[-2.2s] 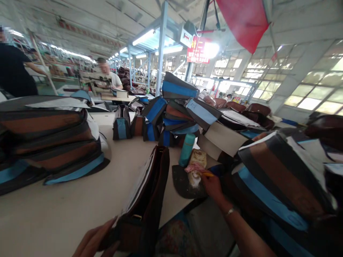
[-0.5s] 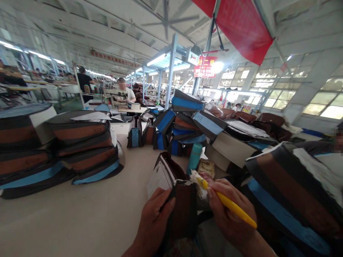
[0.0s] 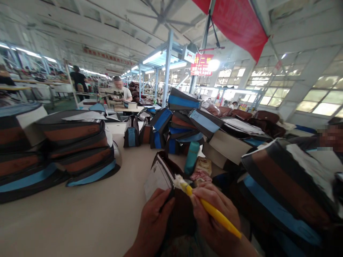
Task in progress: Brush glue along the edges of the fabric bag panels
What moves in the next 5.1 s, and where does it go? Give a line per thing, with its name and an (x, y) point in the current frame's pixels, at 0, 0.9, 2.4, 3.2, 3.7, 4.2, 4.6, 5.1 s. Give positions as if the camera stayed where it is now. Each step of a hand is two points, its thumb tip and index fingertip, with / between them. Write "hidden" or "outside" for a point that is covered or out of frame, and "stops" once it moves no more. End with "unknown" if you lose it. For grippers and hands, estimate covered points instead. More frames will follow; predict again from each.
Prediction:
yellow-handled glue brush: (205, 204) (223, 204) (214, 205) (163, 196) (152, 193) (209, 193) (211, 195) (197, 203)
dark bag with plain brown side: (169, 193) (170, 196) (145, 200) (144, 212) (139, 219) (130, 205) (127, 197) (128, 197)
left hand: (174, 199)/(179, 200) (171, 203)/(174, 199) (103, 222)/(100, 220) (134, 205)/(139, 195) (130, 207)/(133, 189) (95, 179)/(98, 174) (140, 212)/(127, 195) (150, 206)/(152, 200)
right hand: (198, 197)/(193, 194) (214, 199)/(210, 196) (203, 202)/(201, 197) (155, 191)/(149, 192) (142, 192)/(133, 194) (197, 188)/(196, 182) (204, 192)/(203, 189) (190, 202)/(187, 199)

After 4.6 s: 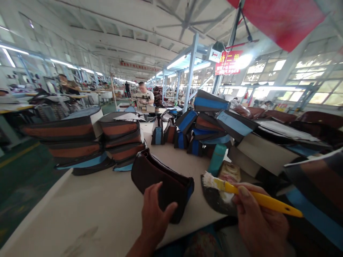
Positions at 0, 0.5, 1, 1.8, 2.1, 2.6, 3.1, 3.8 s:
yellow-handled glue brush: (249, 195) (234, 199) (214, 204) (217, 189) (215, 196) (218, 191) (230, 210) (247, 201)
dark bag with plain brown side: (161, 184) (163, 184) (168, 196) (171, 196) (171, 196) (169, 199) (168, 198) (173, 198)
left hand: (172, 199)/(161, 183) (182, 195)/(183, 191) (181, 201)/(182, 202) (177, 201)/(179, 203) (179, 203)/(180, 200) (176, 202)/(178, 198) (185, 209)/(188, 209) (167, 207)/(174, 202)
right hand: (242, 190)/(239, 188) (226, 196)/(222, 193) (206, 196)/(201, 194) (211, 187)/(208, 186) (209, 190)/(204, 191) (209, 189)/(205, 188) (213, 205)/(210, 207) (227, 193)/(224, 193)

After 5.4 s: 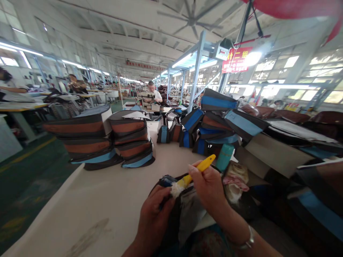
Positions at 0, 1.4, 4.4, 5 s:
dark bag with plain brown side: (185, 206) hidden (260, 102) (260, 102)
dark bag with blue-striped side: (80, 122) (80, 122) (54, 91) (143, 155)

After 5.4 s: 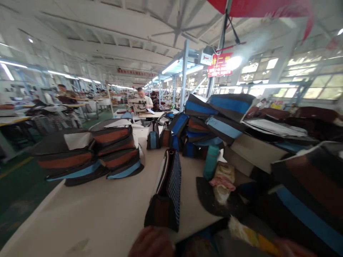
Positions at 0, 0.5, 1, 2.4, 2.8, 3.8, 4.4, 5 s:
yellow-handled glue brush: hidden (231, 191) (230, 201) (214, 201) (226, 206) (233, 196) (228, 206) (218, 202)
dark bag with blue-striped side: (166, 191) (168, 186) (170, 186) (180, 192) stops
left hand: outside/(176, 255) (157, 214)/(154, 199) (162, 206)/(164, 200) (189, 201)/(193, 202) (192, 202)/(197, 204) (189, 202)/(193, 206) (186, 197)/(188, 199) (196, 206)/(197, 200)

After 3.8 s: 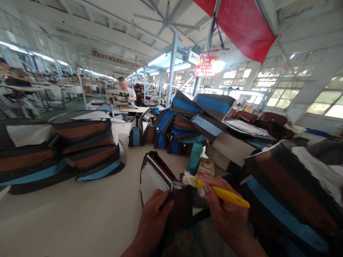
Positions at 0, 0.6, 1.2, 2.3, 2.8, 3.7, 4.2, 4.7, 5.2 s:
yellow-handled glue brush: (215, 190) (210, 200) (202, 197) (218, 205) (196, 216) (167, 183) (191, 182) (227, 199) (228, 204)
dark bag with blue-striped side: (165, 191) (164, 189) (163, 190) (149, 206) (150, 204) (153, 212) (147, 209) (134, 190) (136, 194)
left hand: (173, 200)/(177, 204) (170, 196)/(172, 197) (180, 203)/(181, 197) (120, 204)/(117, 201) (126, 228)/(127, 213) (140, 210)/(145, 198) (125, 203)/(130, 192) (101, 187)/(101, 183) (174, 198)/(165, 186)
right hand: (203, 186)/(201, 185) (205, 195)/(201, 191) (199, 196)/(194, 197) (208, 201)/(205, 196) (187, 215)/(186, 211) (164, 179)/(162, 186) (183, 176)/(181, 180) (213, 202)/(219, 195) (230, 198)/(225, 197)

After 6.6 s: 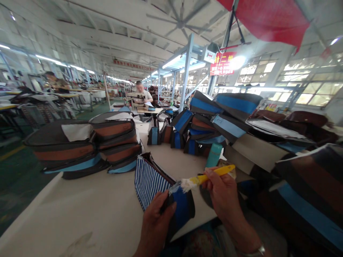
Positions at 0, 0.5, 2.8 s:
yellow-handled glue brush: (208, 176) (218, 174) (216, 202)
dark bag with blue-striped side: (162, 193) (162, 193) (170, 204)
left hand: (172, 205)/(169, 192) (170, 206)/(170, 200) (148, 225)/(144, 209)
right hand: (207, 167)/(207, 175) (212, 169)/(211, 176) (218, 201)/(214, 196)

